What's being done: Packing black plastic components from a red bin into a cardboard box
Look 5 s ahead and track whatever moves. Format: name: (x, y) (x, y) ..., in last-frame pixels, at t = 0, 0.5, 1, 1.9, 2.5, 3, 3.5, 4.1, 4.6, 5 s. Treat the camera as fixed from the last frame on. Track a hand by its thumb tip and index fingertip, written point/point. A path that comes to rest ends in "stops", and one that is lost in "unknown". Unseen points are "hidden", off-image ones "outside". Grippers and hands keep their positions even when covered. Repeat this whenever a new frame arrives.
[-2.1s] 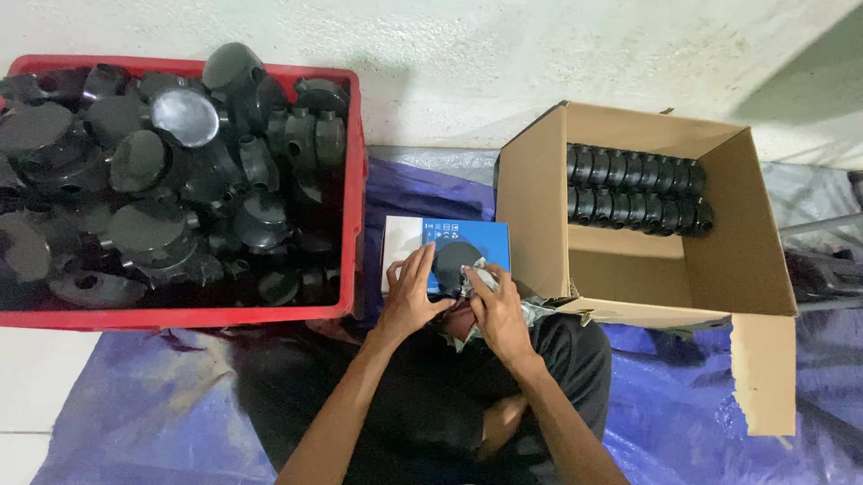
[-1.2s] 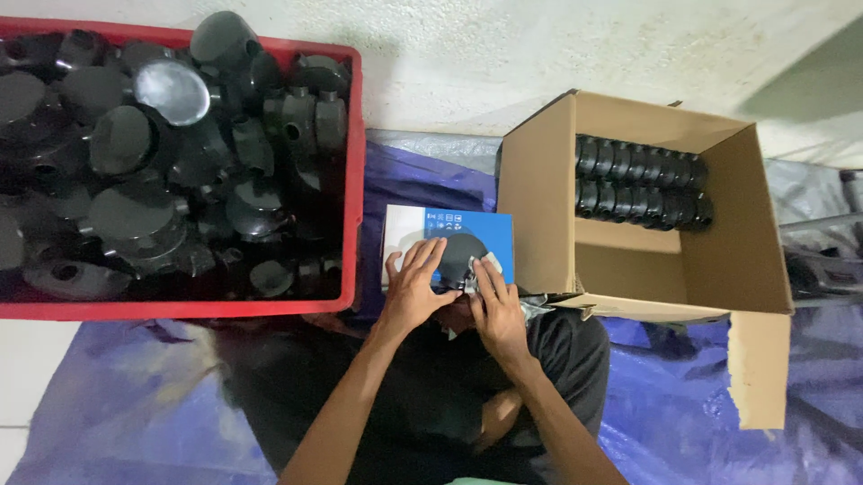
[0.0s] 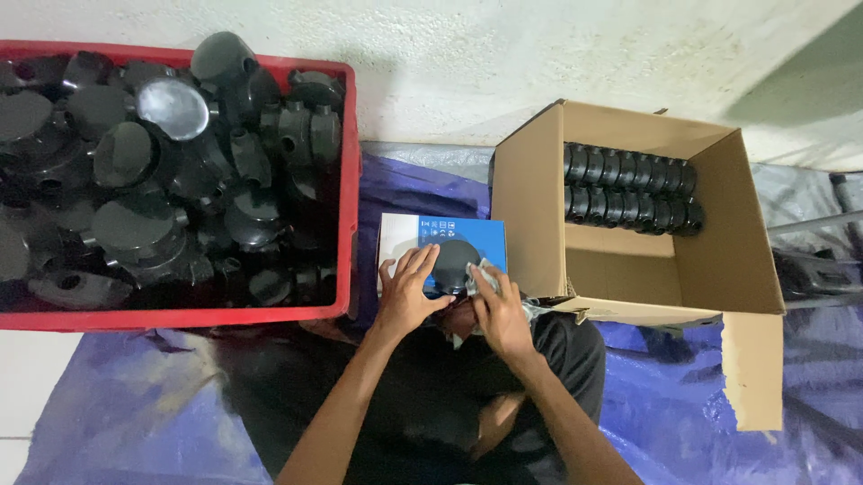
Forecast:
gray patterned cloth rag: (485, 306) (488, 309) (499, 305) (495, 289) (501, 288) (491, 302) (489, 303) (491, 294) (486, 301) (484, 305)
left hand: (448, 301)/(438, 248) (448, 300)/(438, 247) (448, 297)/(435, 247) (444, 299)/(425, 237) (446, 301)/(439, 241) (455, 300)/(435, 242) (446, 304)/(429, 239) (444, 299)/(424, 239) (448, 299)/(430, 238) (450, 298)/(442, 243)
right hand: (478, 296)/(468, 272) (474, 301)/(469, 275) (457, 294)/(449, 275) (450, 267)/(442, 254) (456, 261)/(450, 251) (461, 283)/(450, 265) (454, 294)/(441, 280) (452, 289)/(439, 273) (472, 274)/(465, 255) (476, 292)/(479, 269)

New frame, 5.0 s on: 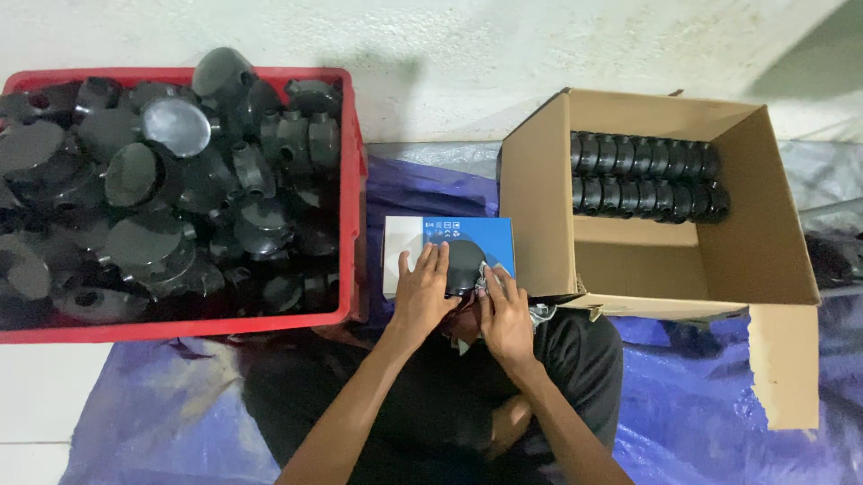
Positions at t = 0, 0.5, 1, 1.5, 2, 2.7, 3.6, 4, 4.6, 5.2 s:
gray patterned cloth rag: (489, 306) (496, 313) (496, 315) (490, 316) (491, 323) (495, 316) (491, 310) (483, 311) (488, 307) (497, 298)
left hand: (457, 299)/(446, 244) (459, 297)/(447, 244) (460, 296)/(447, 244) (460, 297)/(446, 246) (458, 294)/(447, 245) (438, 287)/(453, 249) (463, 280)/(451, 248) (462, 284)/(450, 250) stops
right hand: (481, 292)/(484, 270) (489, 299)/(489, 276) (488, 292)/(494, 274) (488, 290)/(489, 278) (496, 284)/(503, 275) (474, 294)/(473, 279) (469, 262)/(465, 246) (475, 280)/(472, 262) (469, 275)/(467, 253) (467, 280)/(459, 260)

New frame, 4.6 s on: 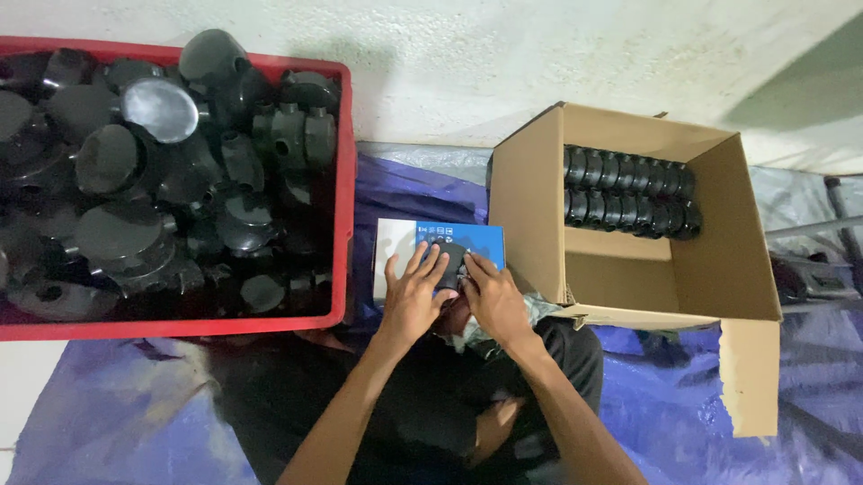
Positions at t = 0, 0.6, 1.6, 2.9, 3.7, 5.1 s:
black round plastic junction box: (450, 265) (450, 266) (445, 267) (449, 269) (470, 274) (684, 288)
gray patterned cloth rag: (483, 315) (488, 307) (497, 308) (476, 316) (468, 347) (468, 347)
left hand: (455, 292)/(446, 257) (449, 293)/(442, 256) (445, 292)/(426, 236) (448, 295)/(430, 238) (465, 308)/(466, 245) (691, 327)/(707, 248)
right hand: (464, 282)/(462, 259) (463, 287)/(455, 267) (460, 286)/(447, 263) (475, 314)/(473, 284) (471, 271)/(478, 262) (706, 307)/(672, 279)

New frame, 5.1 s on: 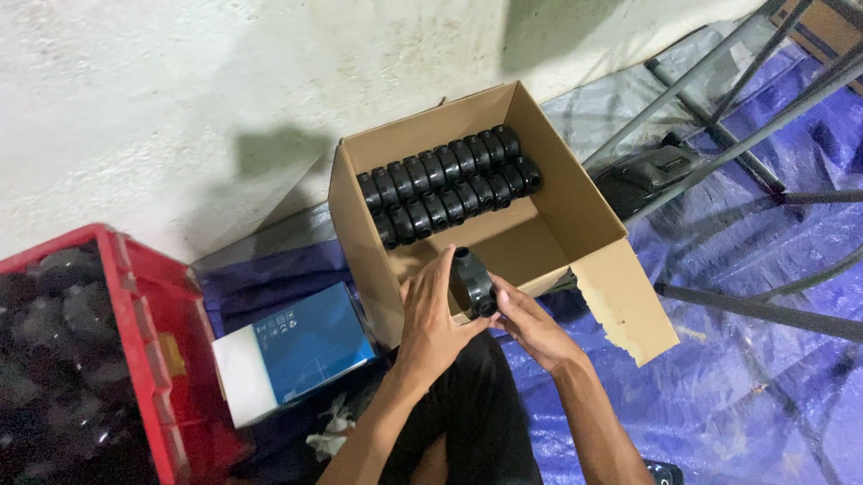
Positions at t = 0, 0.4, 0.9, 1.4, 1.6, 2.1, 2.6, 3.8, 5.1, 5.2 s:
black round plastic junction box: (472, 283) (457, 249) (429, 247) (407, 277) (410, 282) (409, 275) (406, 264) (403, 261) (326, 256) (326, 256)
left hand: (492, 320)/(453, 246) (464, 241)/(426, 223) (433, 237)/(425, 223) (413, 237)/(418, 236) (411, 243)/(412, 242) (399, 240)/(406, 247) (395, 238)/(402, 212) (403, 278)/(400, 255) (303, 358)/(289, 332) (285, 371)/(270, 346)
right hand: (499, 291)/(479, 269) (460, 281)/(469, 246) (429, 266)/(459, 270) (430, 294)/(416, 279) (424, 295)/(412, 281) (413, 285)/(413, 271) (431, 284)/(421, 246) (400, 256)/(406, 269) (331, 344)/(325, 305) (315, 352)/(307, 312)

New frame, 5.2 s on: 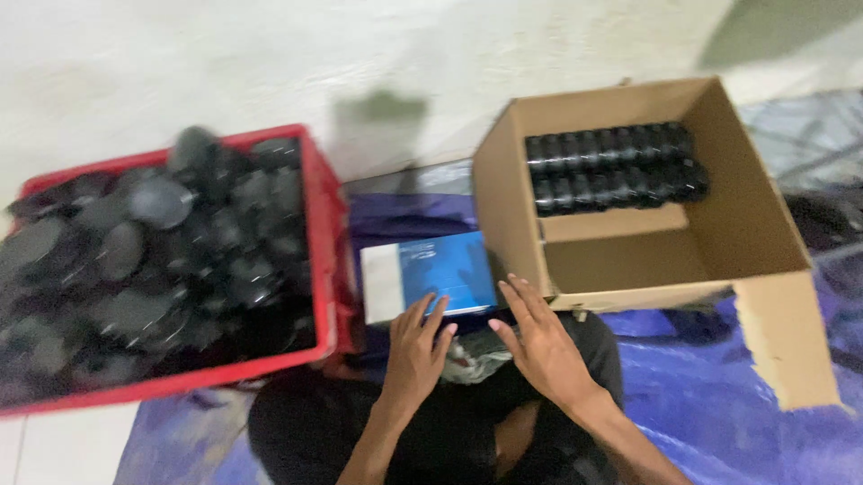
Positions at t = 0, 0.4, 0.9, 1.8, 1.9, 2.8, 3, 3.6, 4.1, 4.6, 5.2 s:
black round plastic junction box: (139, 313) (139, 313) (139, 313) (143, 295) (155, 298) (434, 363) (456, 348) (466, 327) (467, 327) (473, 316) (473, 316)
gray patterned cloth rag: (475, 357) (475, 357) (475, 357) (475, 357) (475, 357) (475, 357) (475, 357) (475, 357) (475, 357) (475, 357) (520, 364)
left hand: (452, 328)/(447, 297) (342, 329)/(336, 302) (265, 319)/(258, 296) (199, 310)/(130, 295) (211, 312)/(140, 297) (439, 390)/(413, 329) (457, 376)/(439, 322) (465, 347)/(466, 314) (475, 344)/(452, 299) (465, 345)/(449, 308) (486, 337)/(462, 298)
right hand: (494, 328)/(502, 285) (384, 327)/(386, 287) (304, 342)/(288, 307) (196, 302)/(212, 282) (200, 297)/(217, 282) (455, 348)/(455, 339) (478, 345)/(483, 335) (488, 328)/(493, 316) (491, 347)/(497, 318) (502, 360)/(504, 346) (511, 387)/(531, 375)

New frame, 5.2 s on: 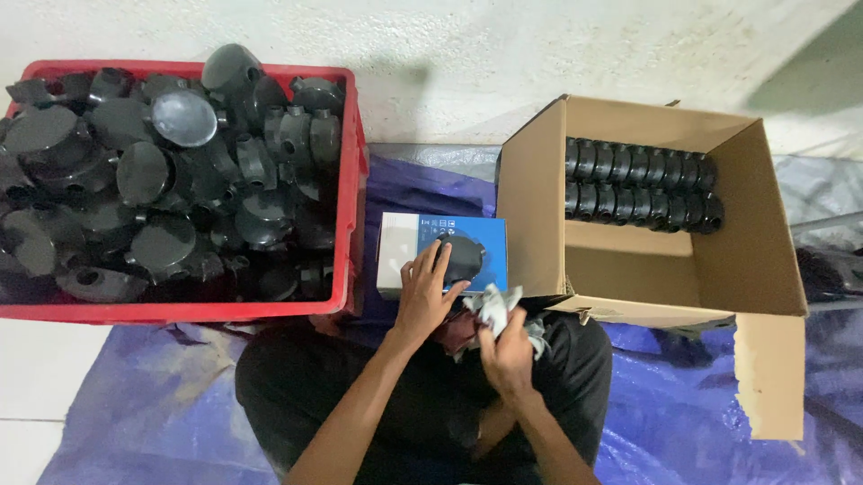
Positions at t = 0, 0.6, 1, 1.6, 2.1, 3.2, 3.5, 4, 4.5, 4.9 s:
gray patterned cloth rag: (489, 319) (489, 328) (496, 364) (499, 344) (498, 344) (496, 326) (497, 330) (499, 317) (477, 291) (475, 298)
left hand: (469, 280)/(450, 245) (466, 301)/(492, 286) (476, 307)/(491, 301) (471, 304)/(490, 301) (480, 325)/(486, 304) (493, 335)/(489, 303) (496, 326)/(487, 300) (462, 304)/(453, 267) (456, 275)/(448, 251) (456, 274)/(448, 251)
right hand: (486, 329)/(503, 319) (485, 322)/(482, 291) (488, 344)/(479, 288) (488, 358)/(488, 302) (487, 314)/(493, 288) (483, 349)/(492, 291) (490, 323)/(495, 288) (499, 303)/(508, 286) (483, 283)/(475, 257) (484, 292)/(468, 270)

